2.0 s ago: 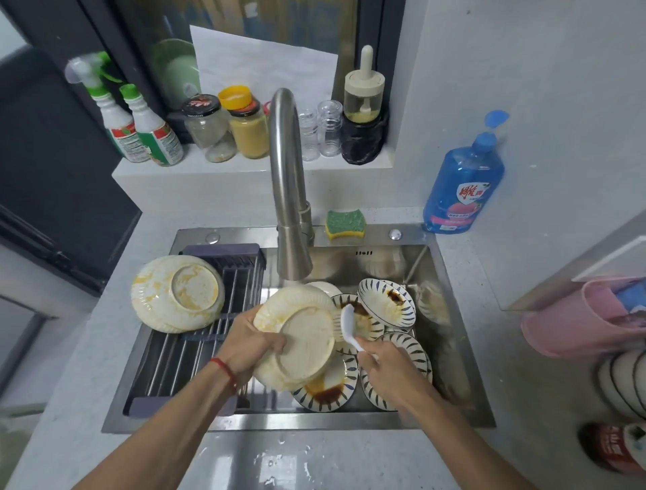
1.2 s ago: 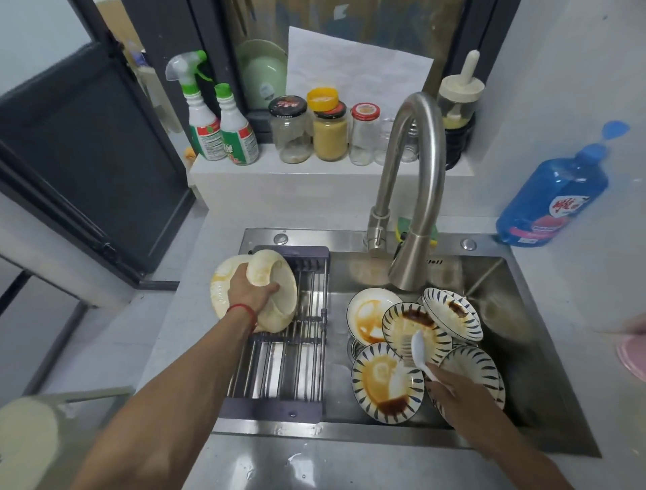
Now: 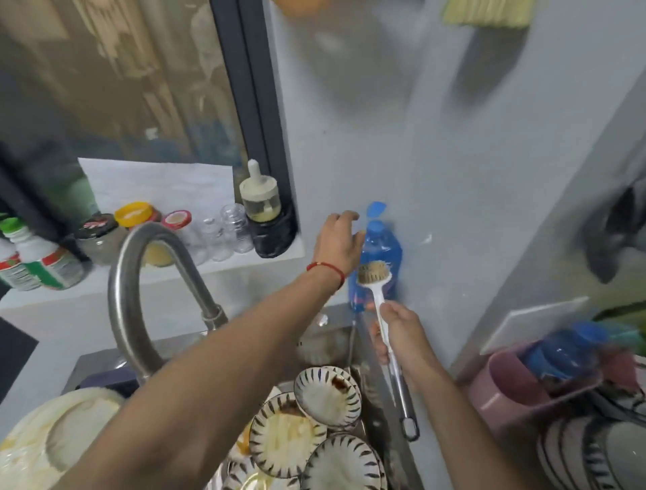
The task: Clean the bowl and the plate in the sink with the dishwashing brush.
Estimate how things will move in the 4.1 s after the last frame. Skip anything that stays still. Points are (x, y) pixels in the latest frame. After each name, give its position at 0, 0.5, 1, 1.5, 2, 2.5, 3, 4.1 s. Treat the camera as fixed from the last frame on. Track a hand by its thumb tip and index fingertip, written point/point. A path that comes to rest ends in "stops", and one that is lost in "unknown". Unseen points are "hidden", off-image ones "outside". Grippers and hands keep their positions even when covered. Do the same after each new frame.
white dishwashing brush: (378, 288) (374, 243) (371, 240) (372, 239) (373, 238) (373, 240) (373, 239) (317, 378)
left hand: (358, 234)/(352, 219) (384, 193)/(384, 209) (383, 203)/(385, 218) (379, 200)/(379, 214) (378, 200)/(376, 214) (380, 201)/(374, 216) (377, 198)/(375, 218) (301, 407)/(299, 413)
right hand: (383, 308)/(367, 309) (378, 259)/(362, 261) (374, 257)/(357, 258) (377, 255)/(360, 257) (377, 256)/(361, 257) (378, 258)/(362, 259) (380, 258)/(363, 258) (332, 396)/(313, 404)

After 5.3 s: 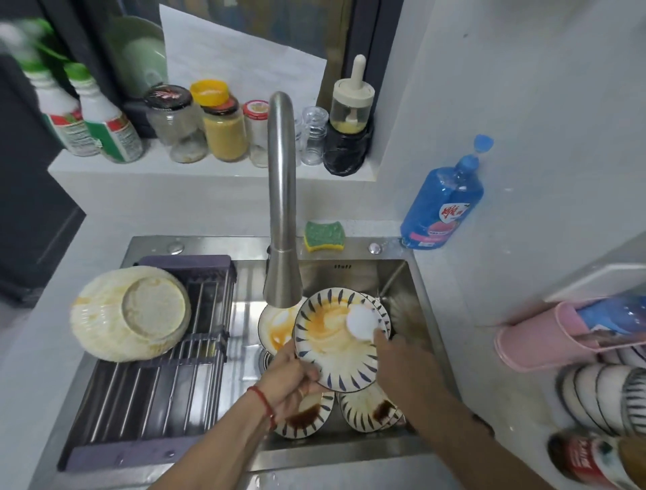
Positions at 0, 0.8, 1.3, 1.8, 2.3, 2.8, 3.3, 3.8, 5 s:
white dishwashing brush: (363, 322) (354, 312) (360, 351) (338, 312) (354, 313) (348, 343) (356, 323) (342, 369) (366, 359)
striped-rim white bowl: (339, 339) (346, 353) (339, 339) (348, 349) (349, 344) (344, 343) (345, 356) (332, 338) (341, 340)
left hand: (321, 384)/(324, 346) (323, 392)/(340, 350) (319, 375)/(323, 336) (329, 381)/(348, 346) (332, 377)/(347, 340) (323, 380)/(336, 340) (327, 386)/(345, 346) (310, 377)/(323, 325) (318, 376)/(339, 336)
right hand: (387, 348)/(377, 318) (379, 348)/(363, 308) (400, 380)/(381, 359) (370, 342)/(353, 303) (388, 338)/(370, 307) (386, 373)/(367, 334) (385, 357)/(369, 322) (379, 404)/(357, 368) (396, 397)/(376, 353)

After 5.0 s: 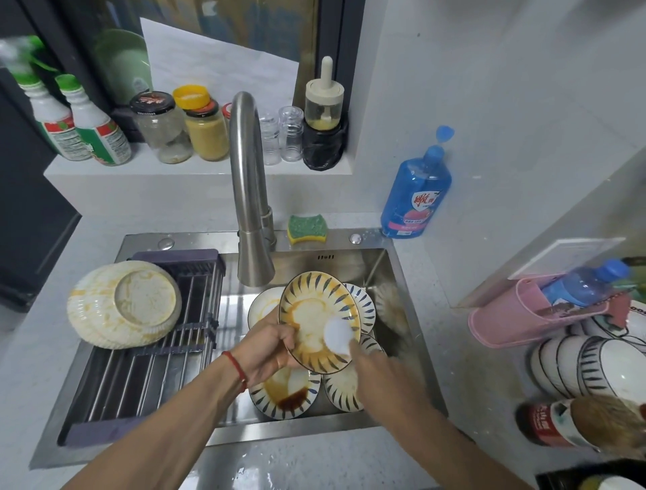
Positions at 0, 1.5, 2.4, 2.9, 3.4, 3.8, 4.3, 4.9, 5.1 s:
white dishwashing brush: (339, 335) (339, 289) (347, 308) (352, 315) (359, 317) (335, 327) (351, 319) (357, 315) (337, 309)
striped-rim white bowl: (319, 321) (317, 318) (302, 331) (297, 325) (296, 319) (290, 316) (296, 316) (310, 328) (316, 328)
left hand: (294, 351)/(315, 316) (321, 328)/(319, 297) (305, 342)/(300, 307) (298, 332)/(287, 301) (291, 320)/(285, 303) (295, 321)/(293, 307) (303, 322)/(305, 306) (316, 341)/(307, 311) (325, 341)/(311, 303)
right hand: (366, 368)/(349, 330) (364, 318)/(352, 282) (362, 329)/(352, 313) (371, 338)/(358, 315) (379, 351)/(366, 308) (368, 364)/(352, 316) (365, 358)/(358, 311) (383, 349)/(368, 308) (361, 348)/(347, 304)

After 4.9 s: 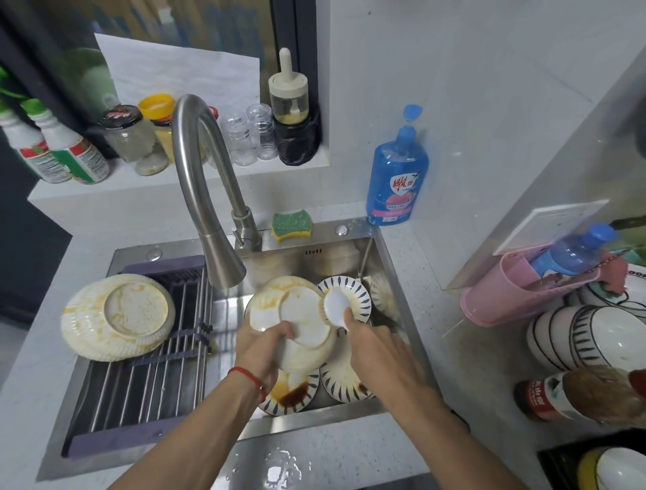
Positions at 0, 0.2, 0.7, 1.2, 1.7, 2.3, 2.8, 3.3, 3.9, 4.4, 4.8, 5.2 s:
white dishwashing brush: (337, 307) (315, 303) (312, 324) (312, 325) (327, 304) (316, 351) (349, 302) (296, 307) (314, 302) (307, 298) (278, 299) (244, 313)
striped-rim white bowl: (291, 324) (297, 323) (293, 322) (299, 333) (306, 342) (292, 332) (302, 339) (279, 327) (282, 336) (276, 340) (255, 339) (214, 348)
left hand: (297, 336)/(288, 308) (307, 336)/(291, 299) (303, 340)/(288, 297) (306, 346)/(294, 308) (308, 356)/(302, 310) (293, 352)/(281, 304) (308, 339)/(296, 307) (282, 344)/(283, 309) (278, 350)/(282, 310) (271, 357)/(279, 317) (252, 354)/(255, 312) (201, 362)/(201, 325)
right hand: (365, 338)/(348, 299) (341, 339)/(326, 296) (343, 361)/(326, 313) (344, 361)/(326, 314) (351, 339)/(338, 296) (344, 385)/(328, 343) (328, 313)/(329, 326) (318, 326)/(313, 326) (328, 325)/(323, 327) (316, 316)/(317, 326) (302, 320)/(299, 320) (258, 330)/(260, 333)

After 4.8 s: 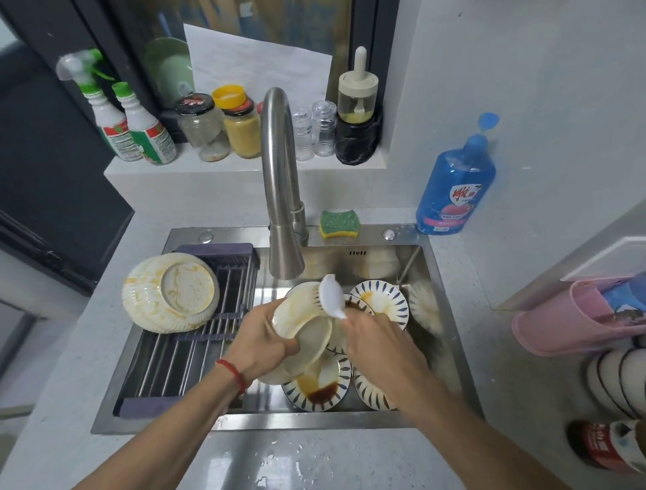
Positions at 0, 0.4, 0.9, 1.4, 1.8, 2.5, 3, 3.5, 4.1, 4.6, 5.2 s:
white dishwashing brush: (331, 297) (294, 306) (324, 322) (348, 334) (386, 330) (420, 326) (357, 309) (373, 303) (325, 331) (374, 323) (363, 318)
striped-rim white bowl: (299, 332) (258, 336) (190, 285) (184, 288) stops
striped-rim white plate: (371, 391) (371, 391) (371, 391) (371, 391) (371, 391) (379, 350) (346, 339) (340, 335) (339, 313) (341, 324) (341, 328)
left hand: (300, 347)/(305, 306) (249, 347)/(253, 311) (193, 277)/(172, 266) (179, 290)/(172, 267) (329, 349)/(328, 352) (348, 367)/(347, 352) (330, 374)/(348, 336) (326, 364)/(345, 331) (322, 331)/(338, 325) (319, 354)/(334, 319) (319, 360)/(332, 334)
right hand: (354, 321)/(349, 320) (307, 325)/(306, 328) (330, 336)/(335, 347) (354, 349)/(357, 354) (393, 346)/(389, 356) (429, 347)/(427, 355) (372, 344)/(373, 305) (390, 329)/(390, 293) (354, 364)/(337, 326) (394, 349)/(389, 326) (377, 352)/(371, 308)

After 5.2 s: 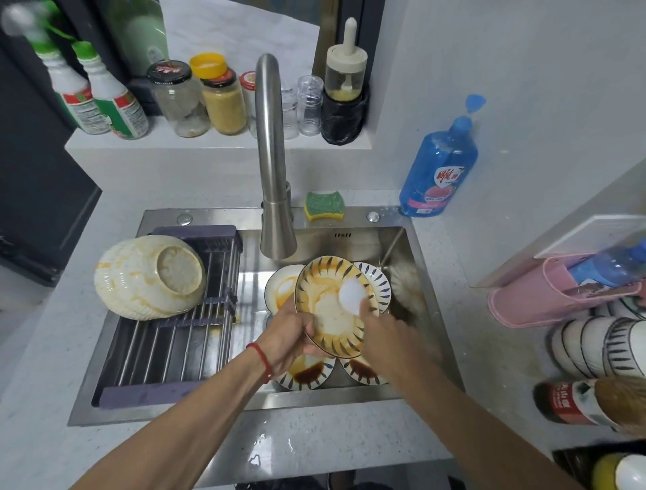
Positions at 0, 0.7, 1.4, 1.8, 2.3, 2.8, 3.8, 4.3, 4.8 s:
white dishwashing brush: (353, 297) (357, 301) (357, 323) (366, 309) (326, 296) (327, 301) (346, 318) (339, 333) (370, 313)
striped-rim white plate: (335, 306) (342, 325) (330, 316) (340, 321) (355, 311) (357, 314) (340, 325) (337, 318) (329, 318)
left hand: (311, 340)/(322, 314) (320, 354)/(336, 311) (315, 349)/(324, 304) (319, 351)/(333, 298) (327, 352)/(342, 306) (326, 345)/(346, 312) (317, 346)/(330, 308) (314, 345)/(328, 301) (302, 326)/(312, 293)
right hand: (367, 329)/(361, 287) (375, 335)/(367, 293) (374, 360)/(365, 314) (377, 349)/(377, 303) (352, 332)/(341, 284) (355, 343)/(339, 292) (373, 355)/(354, 310) (366, 369)/(351, 324) (384, 338)/(377, 307)

